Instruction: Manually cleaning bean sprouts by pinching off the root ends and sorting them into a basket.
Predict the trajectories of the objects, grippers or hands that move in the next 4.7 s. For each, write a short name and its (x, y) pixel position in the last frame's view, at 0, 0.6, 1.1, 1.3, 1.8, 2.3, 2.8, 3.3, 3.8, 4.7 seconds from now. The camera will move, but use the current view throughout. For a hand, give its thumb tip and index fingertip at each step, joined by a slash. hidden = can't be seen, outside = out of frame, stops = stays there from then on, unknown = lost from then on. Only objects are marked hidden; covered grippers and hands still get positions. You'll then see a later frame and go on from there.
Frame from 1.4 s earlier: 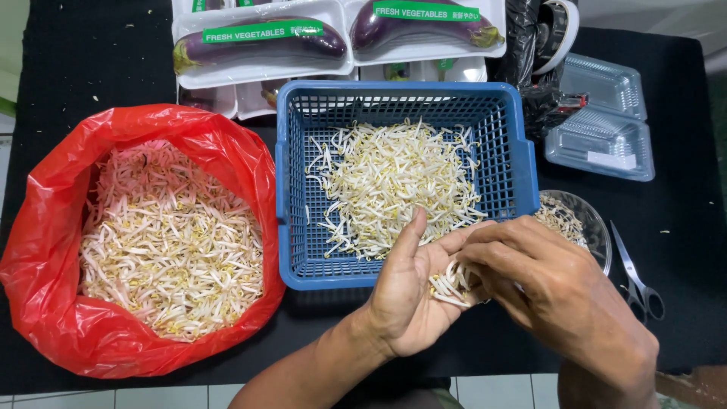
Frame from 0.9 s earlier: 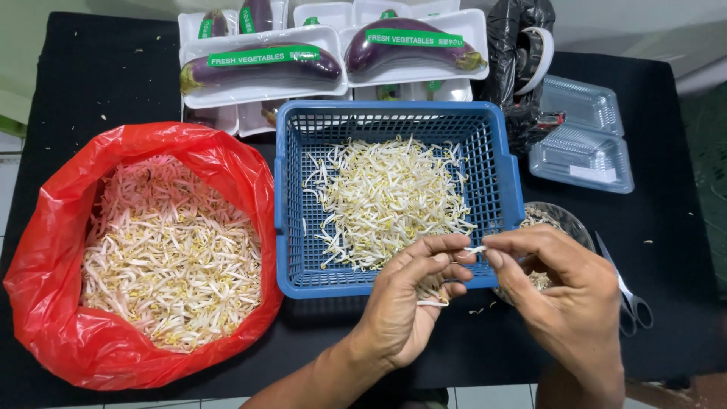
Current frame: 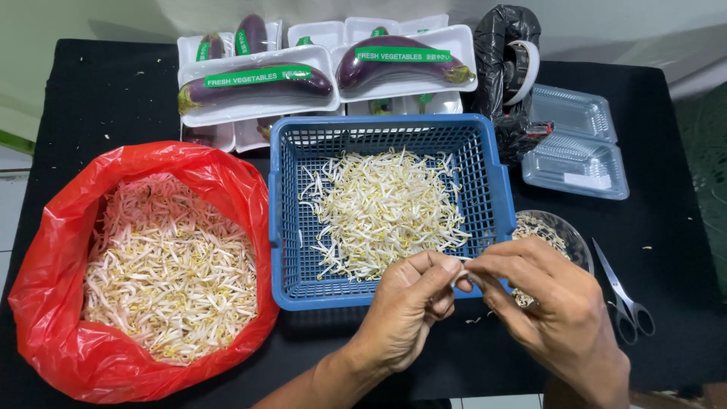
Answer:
single bean sprout: hidden hidden hidden hidden hidden (447, 261) (455, 295) (446, 261) hidden hidden
left hand: (453, 262)/(464, 272) (453, 264)/(458, 272) (457, 267)/(463, 268) (463, 274)/(465, 283) (367, 224)/(441, 218) (413, 246)/(442, 233) (455, 272)/(459, 287) (457, 269)/(453, 257) (445, 259)/(446, 262) (454, 266)/(453, 267)
right hand: (478, 276)/(473, 265) (487, 274)/(484, 279) (524, 277)/(537, 257) (471, 285)/(476, 270) (449, 291)/(454, 264) (456, 269)/(463, 269) (470, 276)/(453, 259) (469, 262)/(468, 268) (502, 278)/(491, 285) (468, 264)/(467, 265)

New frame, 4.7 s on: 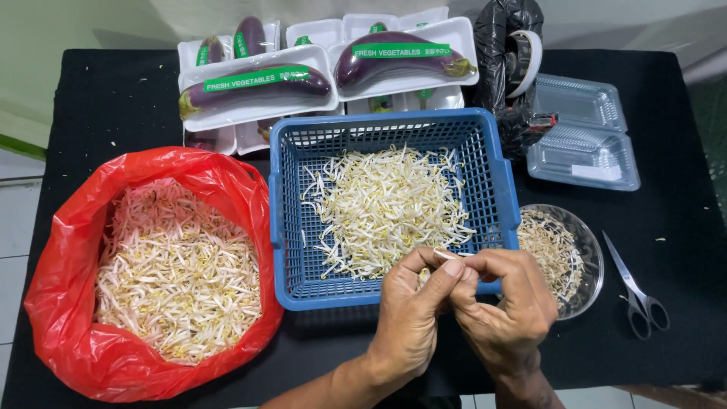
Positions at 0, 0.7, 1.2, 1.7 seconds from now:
left hand: (457, 264)/(456, 265) (385, 214)/(465, 214) (406, 232)/(447, 229) (451, 262)/(454, 250)
right hand: (470, 262)/(470, 263) (458, 284)/(460, 265) (454, 255)/(455, 249) (468, 264)/(464, 267)

